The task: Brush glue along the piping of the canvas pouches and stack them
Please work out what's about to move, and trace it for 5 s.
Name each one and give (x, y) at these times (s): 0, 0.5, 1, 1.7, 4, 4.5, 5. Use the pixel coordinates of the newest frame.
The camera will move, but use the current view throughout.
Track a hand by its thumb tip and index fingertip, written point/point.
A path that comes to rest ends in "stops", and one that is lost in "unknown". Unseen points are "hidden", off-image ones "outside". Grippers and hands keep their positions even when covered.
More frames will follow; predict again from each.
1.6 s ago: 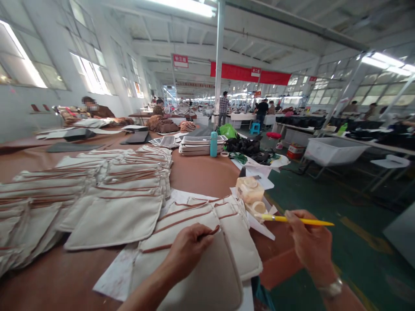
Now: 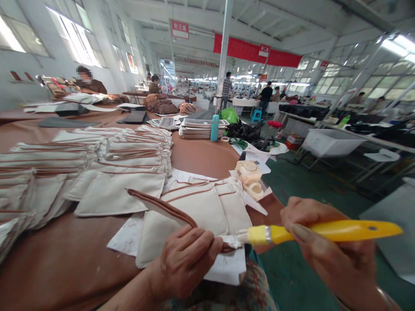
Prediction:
yellow-handled glue brush: (314, 232) (298, 250) (290, 230) (298, 216) (344, 243) (333, 237) (304, 202)
cream canvas pouch with brown piping: (174, 218) (116, 274) (77, 199) (90, 201) stops
left hand: (213, 255)/(223, 243) (196, 250)/(203, 242) (143, 169)/(145, 165) (208, 191)/(210, 189) unknown
right hand: (289, 228)/(290, 241) (282, 247)/(288, 251) (294, 222)/(296, 232) (301, 214)/(300, 214) (352, 240)/(344, 239) (346, 235)/(342, 235) (310, 198)/(304, 204)

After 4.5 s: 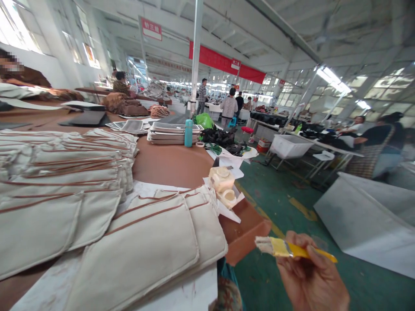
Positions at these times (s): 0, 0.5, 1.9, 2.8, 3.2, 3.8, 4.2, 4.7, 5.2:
yellow-handled glue brush: (295, 250) (270, 211) hidden (247, 224) (245, 196) (239, 205) (233, 227) (232, 238) (271, 262)
cream canvas pouch with brown piping: (139, 255) (139, 255) (139, 255) (142, 301) (146, 290) (154, 281) (144, 310) outside (85, 267)
right hand: (305, 246)/(302, 246) (274, 207)/(270, 213) unknown

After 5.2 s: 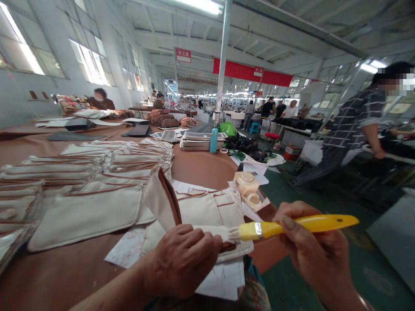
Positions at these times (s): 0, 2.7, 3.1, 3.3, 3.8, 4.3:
yellow-handled glue brush: (292, 226) (310, 247) (299, 226) (291, 212) (289, 216) (283, 223)
cream canvas pouch with brown piping: (172, 216) (187, 234) (197, 229) (208, 249) (204, 263) (206, 269)
left hand: (215, 254)/(221, 244) (200, 193)/(197, 194) (212, 193)/(212, 192) (224, 216)/(221, 217) (232, 240)/(225, 242) (228, 240)/(227, 245)
right hand: (285, 220)/(285, 226) (315, 236)/(311, 241) unknown

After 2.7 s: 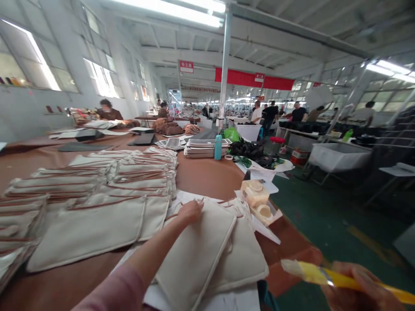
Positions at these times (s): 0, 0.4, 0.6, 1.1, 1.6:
yellow-handled glue brush: (344, 281) (328, 255) (318, 239) (316, 244) (309, 253)
cream canvas pouch with brown piping: (193, 252) (204, 249) (219, 279) (217, 304) (218, 309)
left hand: (206, 206)/(202, 207) (219, 207)/(219, 206) (236, 238)/(232, 238) (247, 274)/(239, 274) (242, 270)/(241, 275)

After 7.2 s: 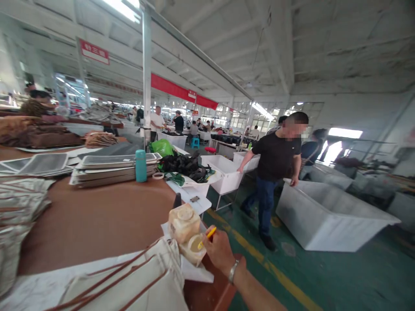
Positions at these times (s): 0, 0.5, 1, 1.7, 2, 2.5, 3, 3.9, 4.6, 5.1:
yellow-handled glue brush: (207, 238) (209, 258) (204, 281) outside outside outside outside hidden hidden outside
right hand: (205, 233)/(206, 239) (207, 259)/(205, 258) (197, 283)/(199, 278) outside outside outside outside unknown

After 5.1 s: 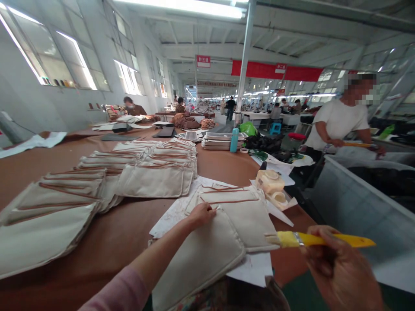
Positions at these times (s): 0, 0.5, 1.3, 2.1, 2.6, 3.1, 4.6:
yellow-handled glue brush: (321, 239) (284, 219) (303, 228) hidden hidden hidden (330, 210)
cream canvas pouch with brown piping: (198, 252) (207, 262) (212, 269) (203, 270) (129, 182) (148, 183) (148, 183)
cream canvas pouch with brown piping: (243, 219) (243, 219) (243, 219) (243, 219) (243, 219) (242, 209) (278, 247)
left hand: (218, 211)/(213, 215) (233, 230)/(234, 231) (247, 260)/(248, 261) (213, 247)/(214, 249) (170, 154)/(168, 156) (247, 196)/(244, 197) (270, 224)/(272, 230)
right hand: (316, 229)/(314, 233) (279, 211)/(277, 218) (295, 220)/(292, 227) unknown

